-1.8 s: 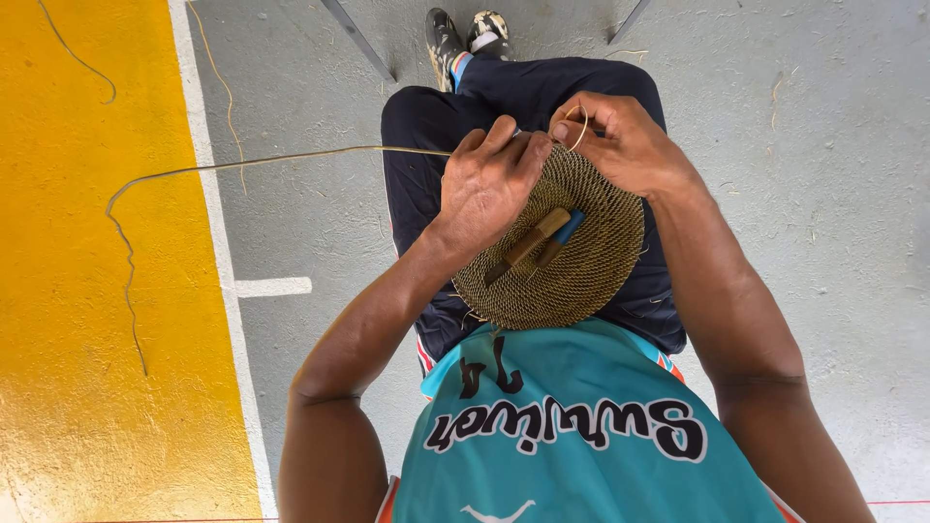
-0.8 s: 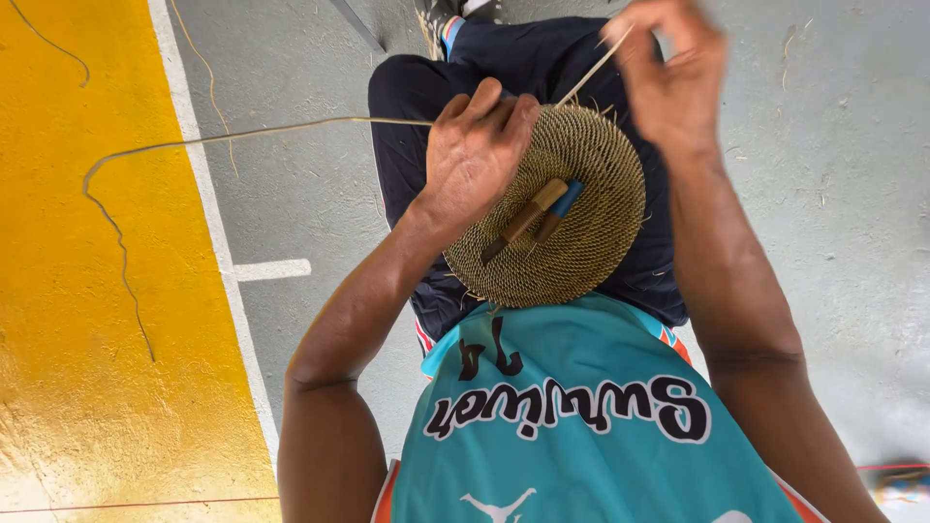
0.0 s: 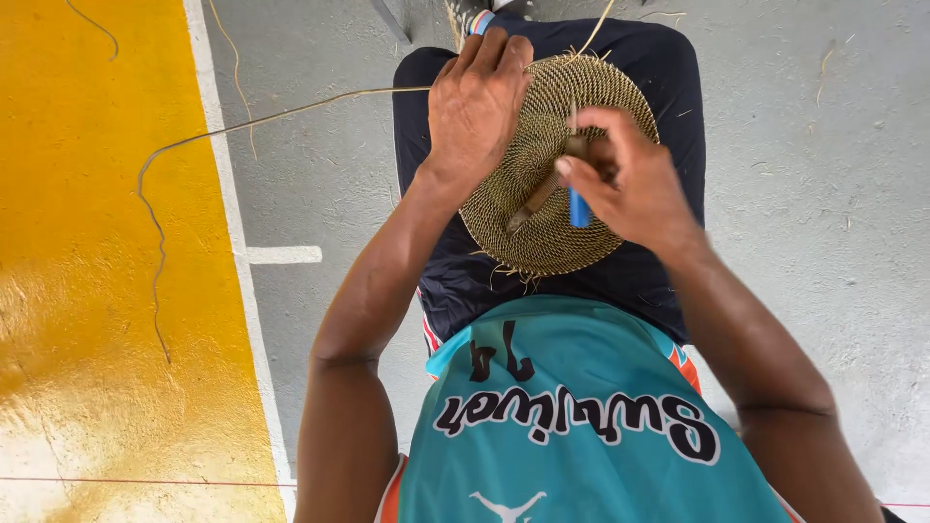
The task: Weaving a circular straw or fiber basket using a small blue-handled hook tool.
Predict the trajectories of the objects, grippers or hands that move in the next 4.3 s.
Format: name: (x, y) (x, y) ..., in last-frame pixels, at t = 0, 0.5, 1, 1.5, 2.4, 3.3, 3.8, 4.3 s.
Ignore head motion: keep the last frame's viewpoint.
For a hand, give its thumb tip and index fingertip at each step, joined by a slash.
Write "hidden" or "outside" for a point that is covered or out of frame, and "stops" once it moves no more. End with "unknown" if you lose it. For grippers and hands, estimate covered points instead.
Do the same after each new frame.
blue-handled hook tool: (577, 174) (533, 152) (540, 142) (535, 155) (541, 152) (533, 164) (524, 162) (556, 222)
long thin reed strand: (182, 142) (162, 141) (172, 152) (174, 152) (178, 163) (179, 165) (177, 168) (171, 144)
left hand: (530, 75)/(516, 57) (527, 75)/(511, 55) (532, 77)/(518, 54) (521, 78)/(503, 65) (510, 81)/(502, 65) (506, 83)/(510, 60) (507, 84)/(507, 68) (518, 78)/(511, 64)
right hand: (565, 162)/(573, 126) (534, 126)/(533, 104) (547, 110)/(545, 77) (531, 134)/(533, 89) (542, 118)/(529, 82) (524, 141)/(519, 91) (515, 136)/(520, 87) (536, 203)/(534, 158)

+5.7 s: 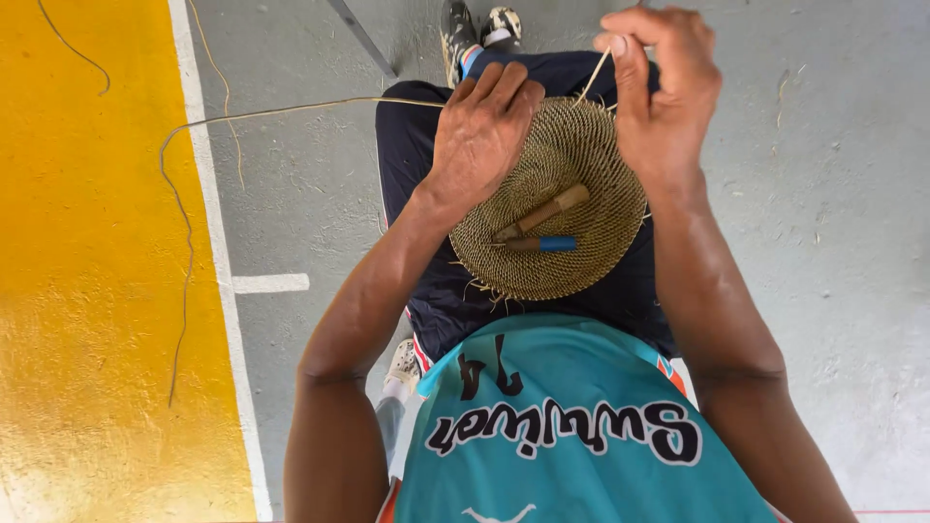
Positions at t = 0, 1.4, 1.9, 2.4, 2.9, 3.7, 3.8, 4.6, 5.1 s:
short weaving fiber strand: (594, 74) (580, 78) (566, 74) (559, 93) (548, 130) (568, 81) (569, 81) (549, 93) (540, 69)
long thin reed strand: (189, 125) (182, 130) (181, 127) (177, 127) (174, 149) (176, 144) (175, 145) (180, 148) (176, 159)
left hand: (530, 102)/(526, 97) (538, 102)/(529, 94) (539, 99)/(529, 91) (541, 101)/(525, 96) (532, 99)/(520, 93) (534, 105)/(529, 94) (534, 105)/(529, 94) (533, 103)/(524, 97) (533, 113)/(549, 86)
right hand: (611, 35)/(611, 25) (562, 69)/(555, 72) (550, 112)/(558, 107) (567, 129)/(569, 119) (557, 159)/(559, 159) (560, 65)/(566, 59) (560, 65)/(564, 59) (558, 121)/(560, 113) (540, 79)/(544, 73)

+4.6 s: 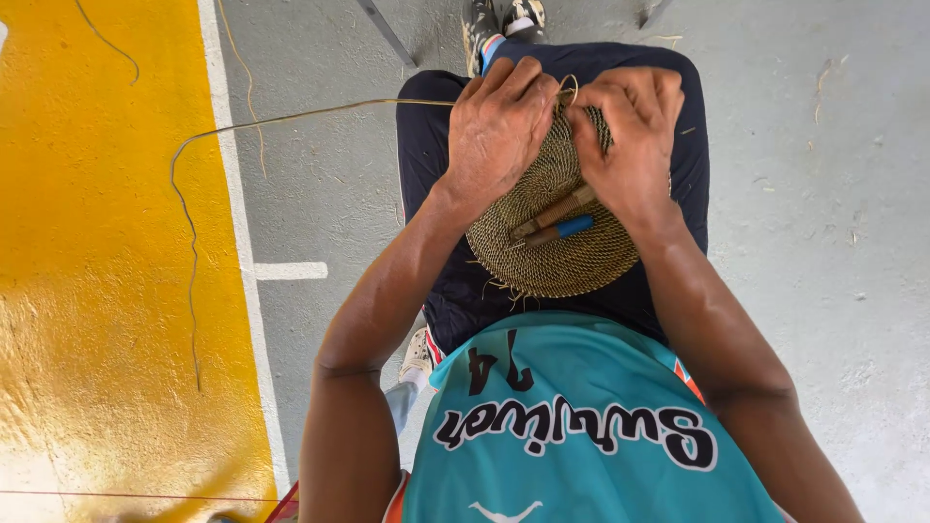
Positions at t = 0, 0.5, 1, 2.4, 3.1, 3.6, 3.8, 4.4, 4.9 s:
short weaving fiber strand: (570, 86) (570, 61) (573, 66) (573, 81) (568, 84) (572, 78) (551, 127) (614, 106) (610, 118)
long thin reed strand: (203, 135) (200, 145) (205, 140) (206, 152) (210, 151) (218, 149) (218, 150) (186, 110) (217, 116)
left hand: (553, 96)/(544, 89) (553, 106)/(570, 79) (551, 108)/(561, 76) (545, 97)/(542, 77) (545, 101)/(544, 82) (534, 106)/(543, 88) (538, 101)/(539, 87) (569, 115)/(577, 90) (550, 124)/(529, 104)
right hand: (578, 114)/(581, 106) (561, 71)/(566, 65) (562, 103)/(566, 97) (567, 69)/(565, 63) (565, 84)/(560, 79) (547, 103)/(557, 90) (539, 161)/(550, 160) (587, 112)/(593, 90) (590, 121)/(602, 103)

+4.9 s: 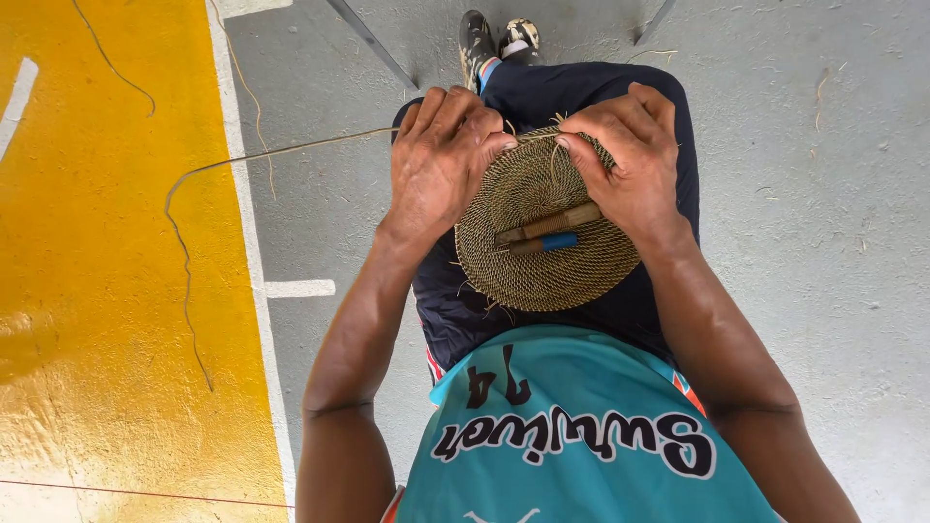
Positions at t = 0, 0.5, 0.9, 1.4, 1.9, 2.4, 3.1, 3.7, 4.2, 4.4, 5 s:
short weaving fiber strand: (554, 163) (554, 163) (554, 163) (554, 163) (554, 163) (554, 163) (554, 163) (574, 95) (534, 104) stops
long thin reed strand: (196, 170) (230, 235) (257, 260) (265, 276) (284, 296) (271, 279) (248, 273) (234, 254) (234, 258) (250, 266) (253, 255)
left hand: (517, 146)/(496, 128) (524, 152)/(484, 150) (541, 137)/(493, 139) (538, 137)/(509, 132) (550, 156)/(521, 148) (539, 134)/(523, 120) (549, 127)/(540, 116) (543, 127)/(544, 116) (535, 118)/(548, 92) (526, 115)/(534, 88) (527, 115)/(533, 90)
right hand: (559, 138)/(568, 121) (562, 135)/(570, 133) (559, 132)/(568, 133) (555, 132)/(573, 125) (558, 124)/(580, 126) (579, 132)/(591, 112) (577, 129)/(587, 121) (577, 98)/(578, 97) (570, 84)/(560, 70) (553, 88)/(548, 81) (564, 79)/(569, 69)

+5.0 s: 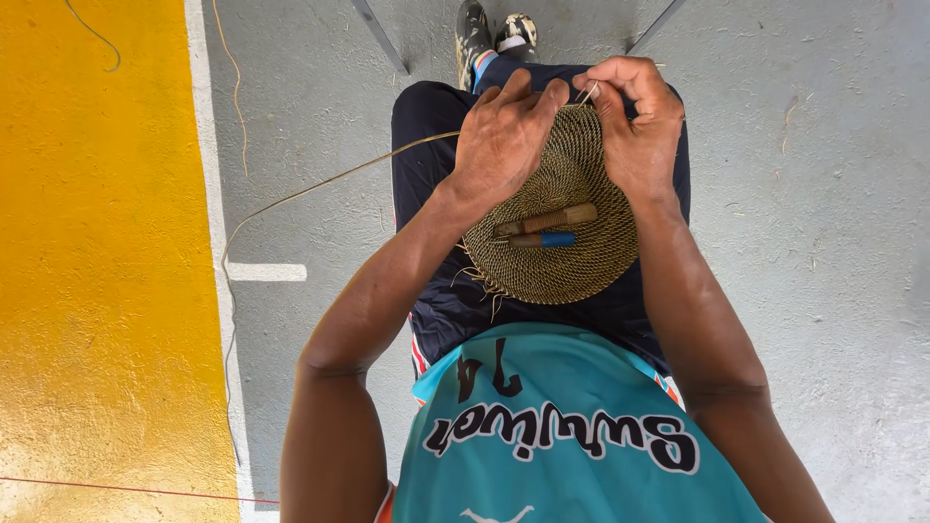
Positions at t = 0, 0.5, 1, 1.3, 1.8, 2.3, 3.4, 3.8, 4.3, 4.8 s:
short weaving fiber strand: (589, 93) (585, 92) (588, 94) (587, 95) hidden hidden (564, 99) (564, 92) (556, 97) hidden
long thin reed strand: (241, 222) (238, 228) (241, 233) (240, 234) (240, 232) (237, 230) (228, 247) (230, 246) (242, 251) (245, 246)
left hand: (543, 113)/(554, 88) (544, 113)/(569, 73) (545, 113)/(568, 61) (544, 114)/(571, 59) (547, 116)/(588, 76) (541, 109)/(555, 64) (557, 108)/(546, 85) (554, 105)/(547, 91) (540, 105)/(542, 87) (538, 114)/(554, 66)
right hand: (589, 80)/(596, 71) (588, 82)/(589, 74) (587, 83)/(589, 76) (587, 84)/(587, 78) (579, 106)/(579, 105) (562, 138)/(573, 139) (563, 84)/(572, 54) (563, 97)/(563, 79) (564, 98)/(564, 85) (556, 101)/(554, 89)

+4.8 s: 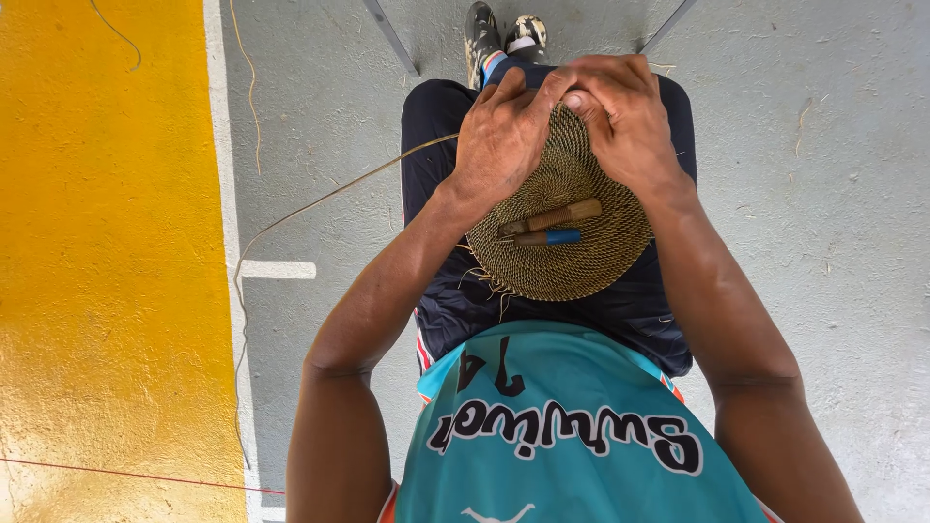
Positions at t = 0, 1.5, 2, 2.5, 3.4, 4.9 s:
blue-handled hook tool: (545, 237) (545, 237) (545, 237) (545, 237) hidden (559, 164)
short weaving fiber strand: hidden (559, 106) (552, 95) (567, 86) (573, 82) hidden
long thin reed strand: (254, 238) (239, 219) (257, 229) (258, 208) (281, 203) (268, 204)
left hand: (544, 112)/(561, 64) (545, 112)/(535, 103) (549, 121)/(539, 104) (555, 112)/(552, 102) (561, 101)/(559, 96) (556, 98)/(552, 95)
right hand: (562, 99)/(560, 87) (558, 115)/(564, 100) (567, 111)/(570, 99) (573, 87)/(578, 87) (560, 234)/(563, 211) (543, 250)/(534, 221)

